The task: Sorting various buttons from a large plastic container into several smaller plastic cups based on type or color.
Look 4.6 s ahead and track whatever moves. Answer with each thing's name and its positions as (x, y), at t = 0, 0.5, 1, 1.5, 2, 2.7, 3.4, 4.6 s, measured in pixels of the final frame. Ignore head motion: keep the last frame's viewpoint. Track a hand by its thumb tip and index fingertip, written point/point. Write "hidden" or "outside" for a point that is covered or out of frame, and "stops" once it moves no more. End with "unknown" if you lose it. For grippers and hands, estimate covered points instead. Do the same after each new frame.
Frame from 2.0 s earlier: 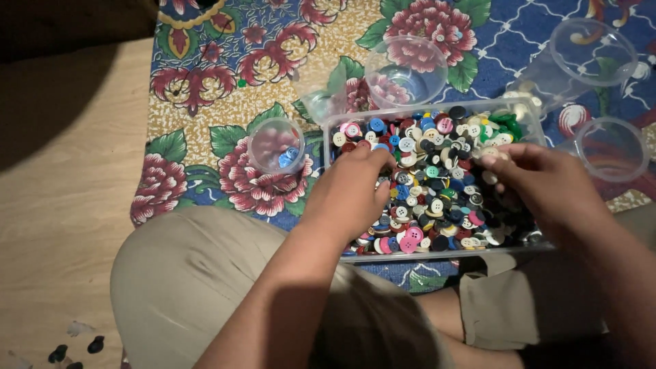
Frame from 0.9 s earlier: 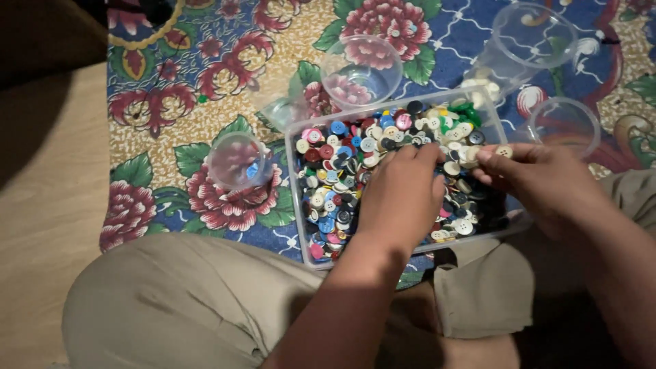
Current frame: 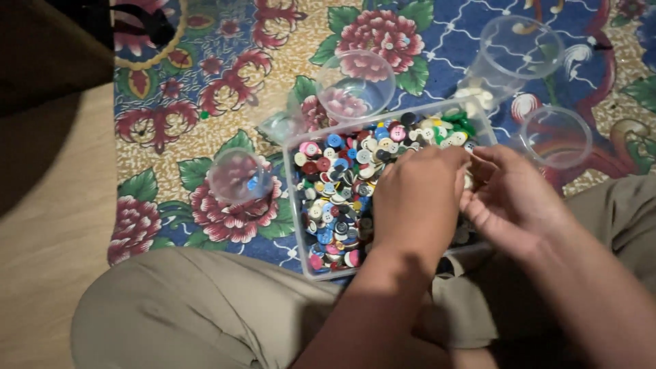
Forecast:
cream button: (481, 162) (471, 164) (536, 59) hidden hidden hidden hidden hidden
cream button: hidden (476, 180) (548, 67) hidden hidden hidden hidden hidden
left hand: (459, 171)/(461, 161) (433, 197)/(433, 169) (389, 232)/(389, 193) (382, 232)/(388, 194) (369, 224)/(380, 204) (358, 233)/(369, 203) (356, 222)/(360, 200) (377, 226)/(383, 205)
right hand: (482, 151)/(464, 155) (489, 160)/(468, 147) (595, 44)/(560, 47) (535, 78)/(517, 68) (422, 208)/(406, 186) (442, 216)/(443, 228) (443, 214)/(438, 208) (414, 226)/(415, 224)

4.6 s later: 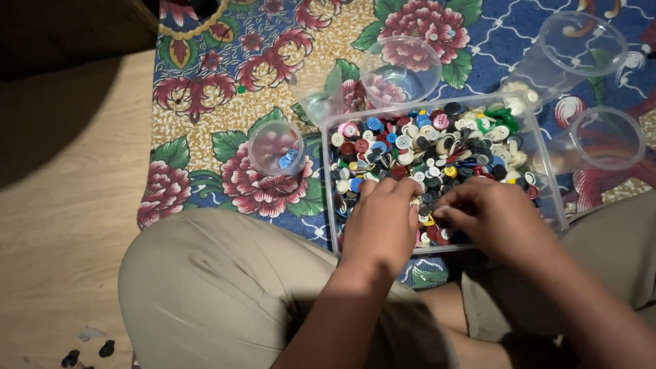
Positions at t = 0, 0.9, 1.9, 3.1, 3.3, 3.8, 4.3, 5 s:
off-white button: hidden hidden hidden (509, 186) (490, 186) (459, 205) (507, 184) (611, 36)
off-white button: hidden hidden hidden (438, 199) (432, 190) (452, 197) (512, 194) (600, 41)
left hand: (410, 211)/(418, 191) (429, 220)/(430, 202) (474, 217)/(472, 219) (437, 205)/(441, 201) (434, 202)/(436, 187) (439, 207)/(450, 185) (445, 214)/(451, 187) (437, 229)/(441, 208)
right hand: (445, 216)/(445, 214) (510, 218)/(520, 200) (508, 226)/(513, 215) (524, 186)/(506, 168) (511, 182)/(485, 179) (468, 174)/(454, 182) (523, 184)/(493, 164) outside

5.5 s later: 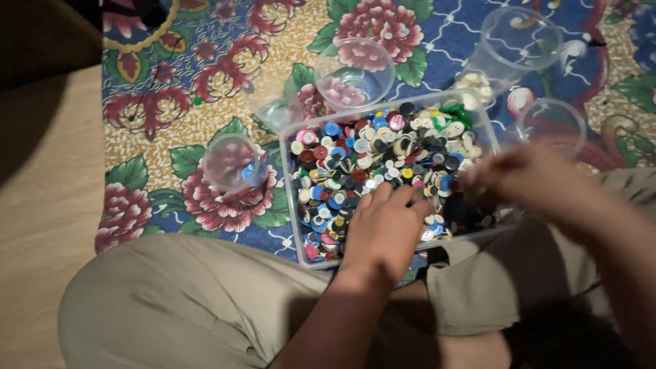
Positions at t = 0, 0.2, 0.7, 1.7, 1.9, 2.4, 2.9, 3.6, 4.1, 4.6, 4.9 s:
small blue button: hidden hidden hidden (440, 176) (419, 181) hidden hidden hidden hidden hidden hidden
left hand: (418, 226)/(426, 211) (418, 219)/(420, 212) (453, 195)/(456, 183) (438, 191)/(437, 182) (418, 193)/(414, 180) (362, 186)/(370, 175) (219, 164)/(217, 168) (308, 184)/(314, 180) (358, 221)/(357, 224) (363, 215)/(364, 216) (361, 217)/(364, 220)
right hand: (469, 176)/(465, 192) (477, 225)/(472, 202) (470, 210)/(479, 208) (456, 181)/(442, 172) (442, 184)/(425, 177) (424, 174)/(405, 174) (446, 182)/(428, 174) (485, 218)/(463, 229) (453, 233)/(451, 216) (460, 239)/(456, 217) (459, 224)/(455, 219)

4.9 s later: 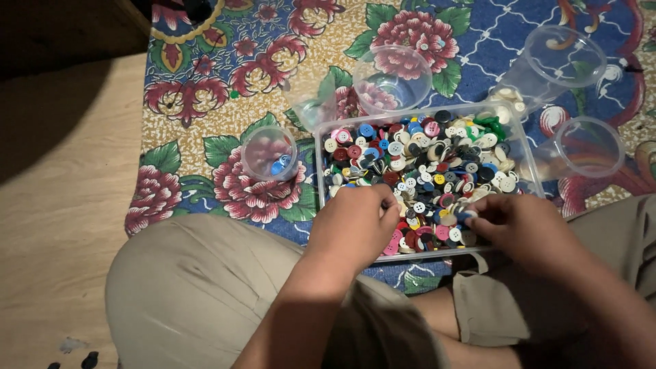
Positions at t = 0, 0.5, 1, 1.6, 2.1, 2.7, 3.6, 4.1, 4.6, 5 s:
blue button: (464, 216) (424, 204) (253, 131) hidden hidden hidden hidden hidden hidden hidden
blue button: (489, 168) (489, 168) (488, 166) (486, 163) (385, 185) hidden hidden hidden hidden hidden
cream button: hidden hidden hidden hidden hidden hidden hidden hidden (504, 192) (572, 84)
left hand: (388, 212)/(389, 216) (413, 216)/(419, 210) (251, 147)/(243, 137) (268, 165)/(260, 168) (374, 194)/(380, 183) (259, 151)/(254, 160) (280, 143)/(278, 128) (442, 212)/(442, 202) (471, 221)/(466, 228) (369, 161)/(371, 142)
right hand: (479, 228)/(474, 224) (440, 217)/(433, 215) (504, 179)/(505, 159) (491, 174)/(492, 164) (394, 197)/(391, 194) (500, 193)/(498, 181) (496, 209)/(496, 205) (491, 240)/(487, 234) (509, 197)/(502, 194) (601, 78)/(584, 85)

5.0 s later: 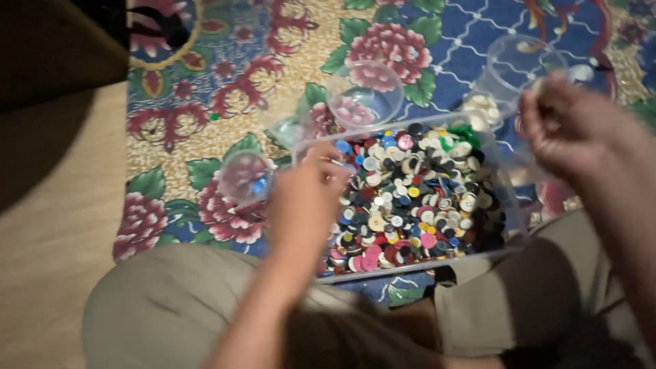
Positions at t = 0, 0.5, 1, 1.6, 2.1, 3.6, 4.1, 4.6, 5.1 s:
left hand: (340, 180)/(341, 160) (228, 175)/(228, 169) (238, 177)/(235, 171) (230, 173)/(233, 166) (296, 167)/(299, 155) (334, 159)/(333, 147) (346, 166)/(347, 162) (380, 195)/(378, 189) (396, 192)/(392, 184)
right hand: (564, 81)/(549, 88) (595, 58)/(582, 56) (430, 223)/(429, 196) (423, 227)/(428, 199) (421, 227)/(427, 194) (426, 221)/(419, 206) (423, 217)/(422, 197) (408, 198)/(409, 176) (413, 205)/(411, 185)

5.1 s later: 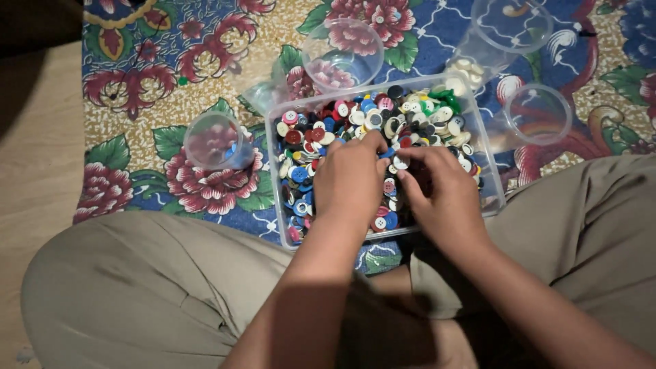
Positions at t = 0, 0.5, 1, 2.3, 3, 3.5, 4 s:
bright blue button: (387, 153) (377, 158) (367, 171) hidden hidden hidden hidden
small white button: hidden hidden hidden hidden hidden (400, 187) (383, 175)
left hand: (384, 164)/(380, 155) (371, 168)/(372, 159) (364, 183)/(363, 176) (364, 187)/(362, 166) (378, 204)/(377, 183) (395, 200)/(399, 188) (377, 183)/(378, 175)
right hand: (400, 176)/(399, 155) (417, 154)/(409, 145) (429, 163)/(425, 145) (462, 161)/(455, 142) (433, 199)/(435, 191) (418, 190)/(410, 180) (414, 214)/(410, 202)

